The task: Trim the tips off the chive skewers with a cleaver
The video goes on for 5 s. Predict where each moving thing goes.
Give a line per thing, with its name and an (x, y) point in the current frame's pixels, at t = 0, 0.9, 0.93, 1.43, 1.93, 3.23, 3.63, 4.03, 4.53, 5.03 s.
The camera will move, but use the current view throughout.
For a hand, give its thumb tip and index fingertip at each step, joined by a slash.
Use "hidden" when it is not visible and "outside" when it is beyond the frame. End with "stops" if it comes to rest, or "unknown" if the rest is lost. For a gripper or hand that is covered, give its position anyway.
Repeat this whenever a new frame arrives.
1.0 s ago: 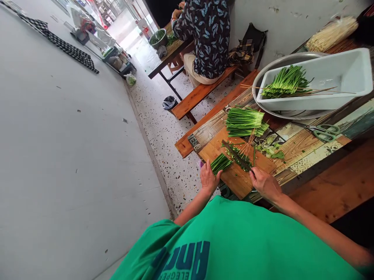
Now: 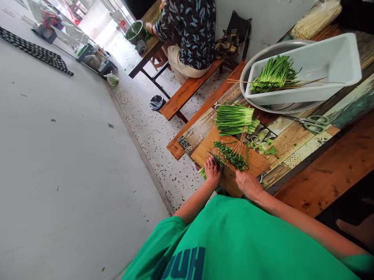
dark steel cleaver: (224, 163) (226, 152) (227, 152) (224, 159) (223, 159) stops
green chive skewer: (209, 168) (216, 165) (216, 165) (205, 167) (193, 162) (321, 15) (274, 74) (272, 70) stops
green chive skewer: hidden hidden hidden hidden hidden hidden hidden (236, 119) (236, 119) (204, 137)
left hand: (222, 166)/(214, 157) (222, 170)/(213, 155) (221, 170)/(213, 155) (209, 174)/(203, 163) (188, 152)/(192, 154) (223, 155)/(226, 155) (220, 162)/(222, 162) (242, 158)/(240, 152) (235, 158)/(231, 149) (218, 143)/(192, 125)
right hand: (237, 177)/(237, 178) (237, 166)/(238, 168) (237, 166)/(238, 169) (233, 177)/(233, 167) (233, 176)/(232, 166) outside/(362, 35) (310, 74)/(311, 77) (244, 138)/(245, 141) (246, 129)/(245, 136) (215, 157)/(218, 162)

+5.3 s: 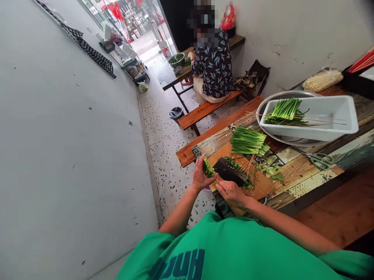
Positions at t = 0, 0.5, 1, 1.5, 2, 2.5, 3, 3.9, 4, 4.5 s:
dark steel cleaver: (230, 173) (231, 174) (232, 171) (234, 178) (234, 181) (235, 179) (235, 170) (240, 168) (241, 167) (239, 169)
green chive skewer: (208, 167) (209, 180) (209, 181) (215, 181) (214, 184) (215, 182) (214, 182) (222, 179) (221, 177) (219, 178)
left hand: (217, 175)/(205, 154) (217, 186)/(212, 172) (218, 186)/(210, 170) (228, 184)/(221, 171) (225, 181)/(221, 172) (228, 182)/(223, 172) (226, 181)/(222, 172) (216, 172)/(208, 166) (206, 171)/(211, 174) unknown
right hand: (215, 184)/(219, 192) (243, 197)/(240, 185) (236, 186)/(239, 179) (244, 194)/(245, 196) (244, 198)/(245, 201) (246, 195)/(247, 198) (241, 181)/(243, 185) (250, 182)/(251, 184) (251, 181)/(253, 183) (250, 184)/(251, 187)

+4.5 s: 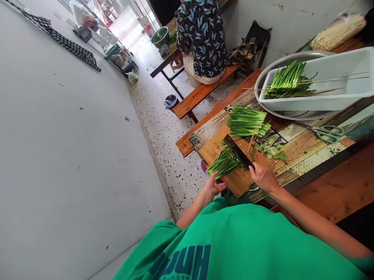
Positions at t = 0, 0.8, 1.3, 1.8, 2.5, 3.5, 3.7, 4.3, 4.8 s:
dark steel cleaver: (238, 153) (234, 163) (235, 161) (233, 147) (228, 157) (232, 159) stops
green chive skewer: (218, 164) (216, 167) (216, 167) (215, 168) hidden (268, 112) (304, 80) (291, 81) (290, 80)
right hand: (250, 167)/(252, 170) (246, 177)/(247, 179) (245, 172)/(247, 175) (242, 160)/(244, 162) (236, 173)/(236, 164) (301, 125)/(290, 132) (346, 79)/(325, 94) (311, 78)/(310, 83) (309, 89)/(313, 88)

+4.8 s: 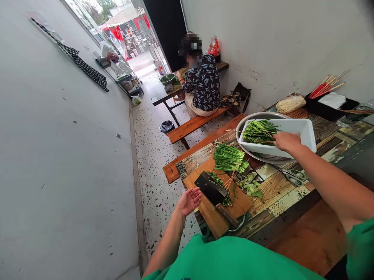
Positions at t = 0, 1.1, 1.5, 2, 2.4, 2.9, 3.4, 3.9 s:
green chive skewer: hidden (225, 157) (192, 178) (188, 202) (192, 204) (197, 201) (194, 204) (195, 204)
left hand: (194, 190)/(198, 188) (199, 187)/(193, 178) (204, 185)/(189, 164) (195, 206)/(191, 194) (201, 207)/(194, 194) (210, 201)/(203, 187) (209, 200)/(206, 190) (209, 199)/(206, 189)
right hand: (273, 141)/(276, 140) (222, 165)/(222, 173) (196, 200)/(200, 209) (227, 217)/(223, 203) (216, 208)/(221, 196) (223, 214)/(224, 213) stops

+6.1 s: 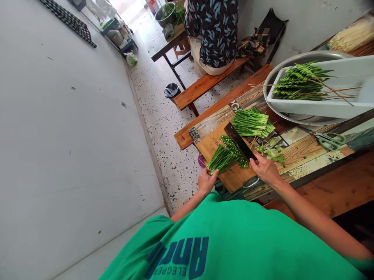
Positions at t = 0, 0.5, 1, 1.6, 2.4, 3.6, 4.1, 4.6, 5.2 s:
dark steel cleaver: (241, 144) (233, 154) (232, 157) (233, 157) (229, 151) (235, 149) (234, 151) (233, 158) (238, 159)
green chive skewer: (221, 159) (221, 157) (217, 162) (215, 164) (216, 165) (220, 164) (205, 160) (217, 148) (252, 166)
left hand: (217, 168)/(212, 170) (226, 161)/(219, 150) (226, 161)/(219, 151) (223, 158)/(222, 152) (229, 159)/(223, 151) (211, 164)/(208, 167) (196, 167)/(193, 169) (204, 159)/(203, 159) (242, 156)/(244, 158)
right hand: (251, 160)/(251, 162) (245, 168)/(246, 173) (244, 171)/(245, 174) (245, 171)/(246, 173) (239, 163)/(241, 165) (241, 165)/(244, 156) (239, 168)/(242, 157) (237, 169)/(237, 160) (253, 152)/(248, 151)

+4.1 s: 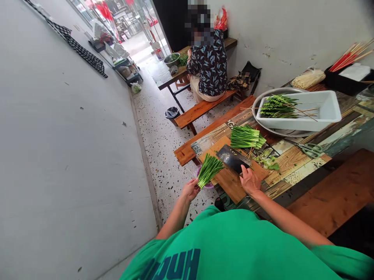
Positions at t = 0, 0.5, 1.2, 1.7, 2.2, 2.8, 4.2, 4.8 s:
dark steel cleaver: (234, 161) (234, 167) (241, 164) (241, 164) (241, 164) (241, 164) (241, 164) (229, 165)
green chive skewer: (209, 170) (221, 155) (253, 169) (276, 138) (323, 74) (285, 105) hidden hidden
green chive skewer: hidden hidden hidden hidden hidden hidden (216, 141) (214, 174)
left hand: (201, 177)/(198, 179) (211, 166)/(210, 166) (243, 161)/(246, 162) (278, 144)/(283, 121) (231, 168)/(231, 160) (227, 177)/(229, 170) (224, 155)/(203, 139) (217, 181)/(210, 169)
right hand: (241, 176)/(242, 166) (239, 178)/(238, 169) (252, 156)/(248, 157) (291, 141)/(285, 146) (334, 81)/(331, 82) (298, 102)/(298, 107) (231, 161)/(226, 164) (246, 186)/(242, 178)

